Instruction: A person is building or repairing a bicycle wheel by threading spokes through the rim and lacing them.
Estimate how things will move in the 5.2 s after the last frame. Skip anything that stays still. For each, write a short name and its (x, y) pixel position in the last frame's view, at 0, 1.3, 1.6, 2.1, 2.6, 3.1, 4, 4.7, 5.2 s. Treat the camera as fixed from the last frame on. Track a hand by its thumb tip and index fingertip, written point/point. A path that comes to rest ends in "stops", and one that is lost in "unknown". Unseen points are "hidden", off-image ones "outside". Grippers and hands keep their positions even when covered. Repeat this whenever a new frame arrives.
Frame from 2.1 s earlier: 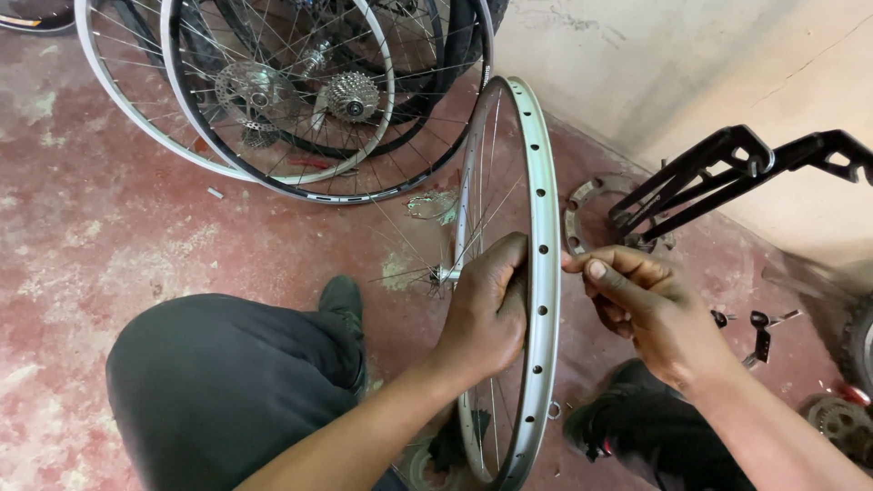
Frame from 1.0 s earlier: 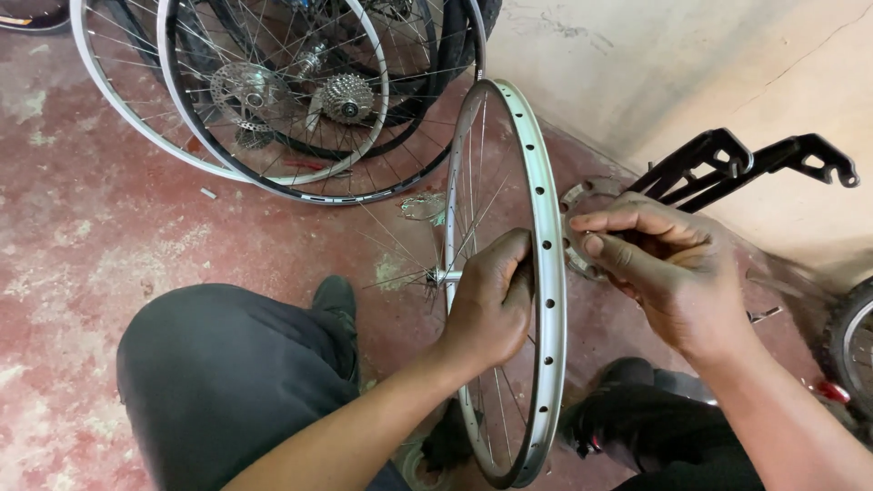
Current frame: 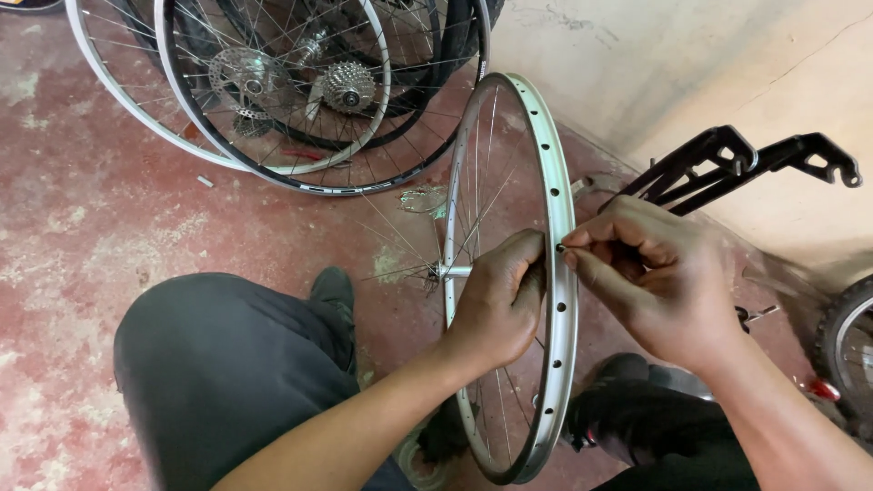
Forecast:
partly laced silver bicycle wheel: (507, 276) (509, 276) (504, 266) (492, 246) (475, 239) (479, 223) (483, 223) stops
left hand: (548, 267)/(564, 267) (553, 273)/(561, 277) (553, 254)/(565, 252) (562, 222)/(577, 198) (547, 198)/(555, 184) (547, 182)/(553, 171) (547, 186)/(555, 175) stops
right hand: (576, 260)/(577, 260) (582, 272)/(573, 258) (573, 263)/(567, 240) (562, 257)/(573, 192) (566, 241)/(573, 181) (571, 234)/(579, 174) (578, 230)/(592, 170) (582, 231)/(598, 169) (584, 232)/(599, 170)

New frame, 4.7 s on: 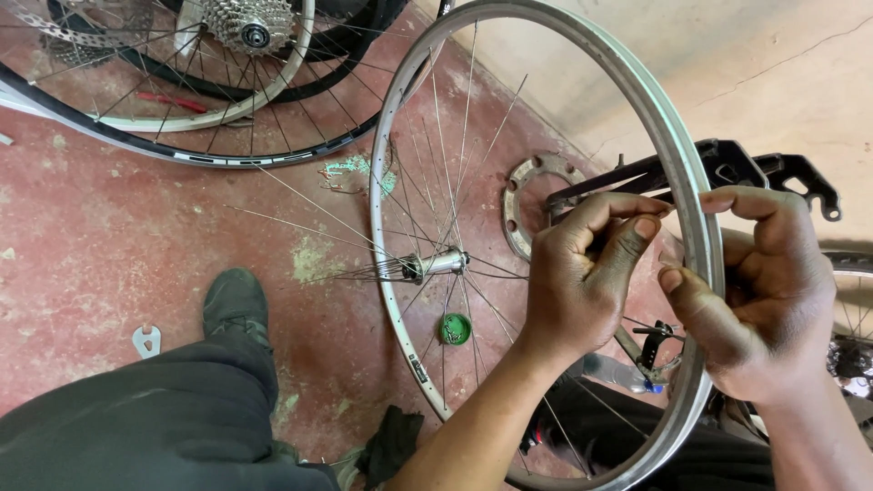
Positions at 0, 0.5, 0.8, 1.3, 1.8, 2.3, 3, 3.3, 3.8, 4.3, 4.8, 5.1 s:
left hand: (650, 226)/(658, 212) (654, 226)/(662, 211) (650, 229)/(658, 213) (650, 227)/(658, 211) (654, 230)/(662, 215) (655, 228)/(666, 212) (655, 236)/(661, 221) (655, 252)/(662, 234) (647, 247)/(666, 243) (647, 247)/(671, 241) (637, 246)/(663, 242) (645, 250)/(660, 245)
right hand: (675, 280)/(710, 204) (675, 279)/(711, 206) (674, 284)/(708, 208) (671, 284)/(706, 208) (671, 287)/(703, 210) (670, 291)/(704, 218) (667, 304)/(706, 213) (667, 312)/(698, 228) (665, 319)/(701, 237) (661, 322)/(699, 237) stops

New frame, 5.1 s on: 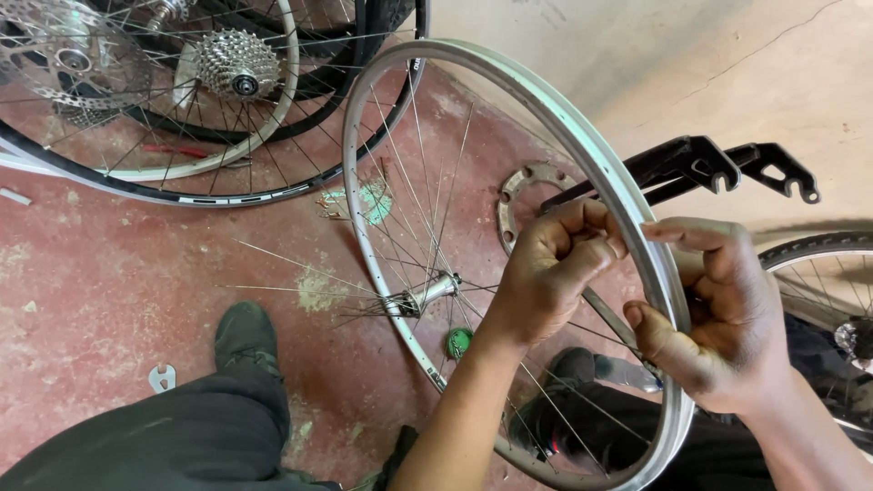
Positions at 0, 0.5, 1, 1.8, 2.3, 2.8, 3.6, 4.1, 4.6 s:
right hand: (634, 323)/(657, 236) (629, 324)/(661, 219) (633, 323)/(652, 240) (629, 335)/(645, 249) (624, 337)/(647, 248) (623, 333)/(651, 246) (622, 334)/(650, 209) (618, 334)/(641, 213) (619, 339)/(638, 220)

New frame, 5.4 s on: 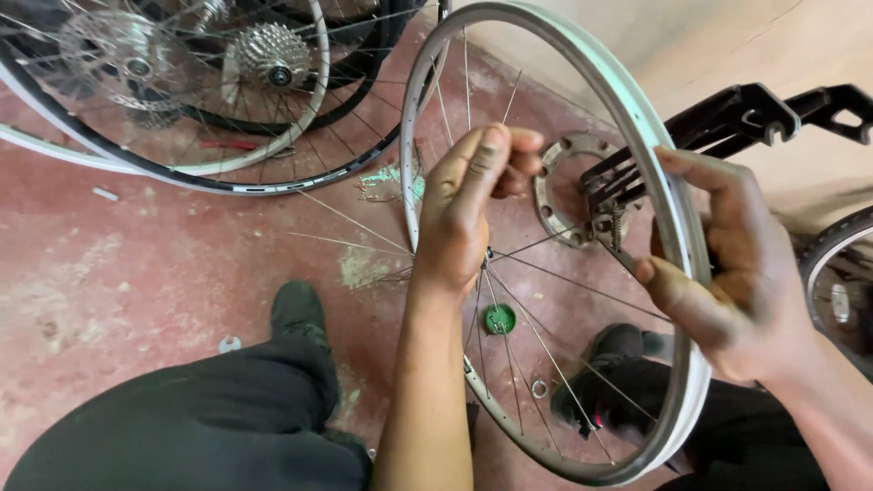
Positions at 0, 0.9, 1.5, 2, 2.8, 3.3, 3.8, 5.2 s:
partly laced silver bicycle wheel: (546, 245) (644, 283) (634, 221) (617, 132) (636, 177) (598, 205) (605, 219) (610, 272)
left hand: (497, 145)/(542, 146) (872, 299)/(830, 239) (691, 155)/(748, 85) unknown
right hand: (643, 269)/(655, 162) (661, 276)/(627, 225) (588, 272)/(597, 251) (614, 200)/(639, 196) (611, 229)/(622, 201) (659, 228)/(686, 237) (654, 186)/(647, 185) (594, 203)/(609, 199)

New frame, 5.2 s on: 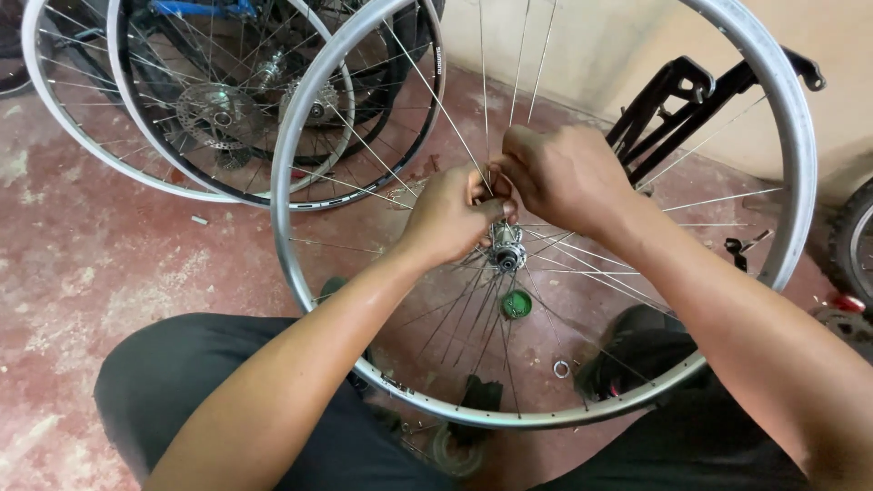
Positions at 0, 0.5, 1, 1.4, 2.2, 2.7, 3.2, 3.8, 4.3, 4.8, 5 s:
partly laced silver bicycle wheel: (532, 218) (516, 167) (534, 166) (524, 168) (519, 165) (515, 175) (500, 179) (467, 176) (471, 182) (476, 189) (474, 189)
left hand: (511, 208)/(509, 204) (500, 190)/(501, 183) (523, 198)/(518, 190) (517, 200)/(506, 192) (520, 204)/(508, 199) (510, 194)/(499, 189) (501, 192)/(492, 187) (473, 188)/(473, 189) (476, 200)/(480, 199) (490, 209)/(481, 209) (488, 203)/(481, 203)
right hand: (500, 161)/(516, 158) (544, 202)/(540, 199) (521, 227)/(513, 244) (508, 234)/(502, 240) (502, 237)/(493, 247) (523, 230)/(522, 251) (539, 228)/(565, 232) (590, 174)/(624, 164) (544, 154)/(615, 114) (560, 146)/(578, 114) (565, 145)/(578, 111)

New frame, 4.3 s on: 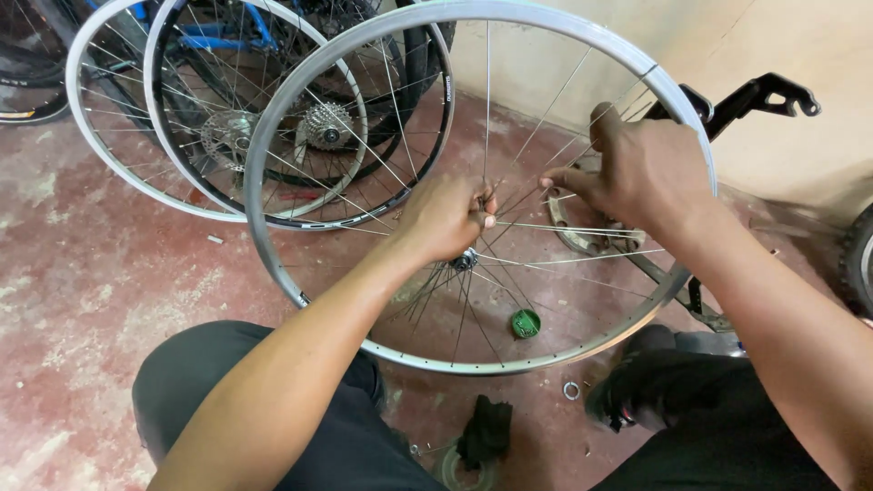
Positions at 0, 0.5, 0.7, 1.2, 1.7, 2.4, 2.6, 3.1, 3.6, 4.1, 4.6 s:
partly laced silver bicycle wheel: (477, 202) (482, 208) (481, 208) (474, 205) (471, 208) (486, 193) (488, 197) (503, 210) (499, 217) (490, 246) (500, 227)
left hand: (482, 219)/(486, 218) (496, 228)/(488, 227) (494, 221)/(487, 221) (490, 216)/(482, 216) (488, 214)/(481, 220) (488, 212)/(487, 207) (494, 215)/(491, 212) (505, 224)/(508, 220) (502, 222)/(506, 219) (496, 229)/(499, 228) (504, 225)/(507, 221)
right hand: (546, 175)/(612, 138) (561, 168)/(577, 139) (566, 167)/(577, 135) (563, 170)/(573, 136) (563, 182)/(575, 166) (557, 179)/(559, 167) (550, 159)/(555, 160) (531, 150)/(535, 112) (511, 141)/(523, 122) (474, 167)/(486, 152) (487, 165)/(477, 127)

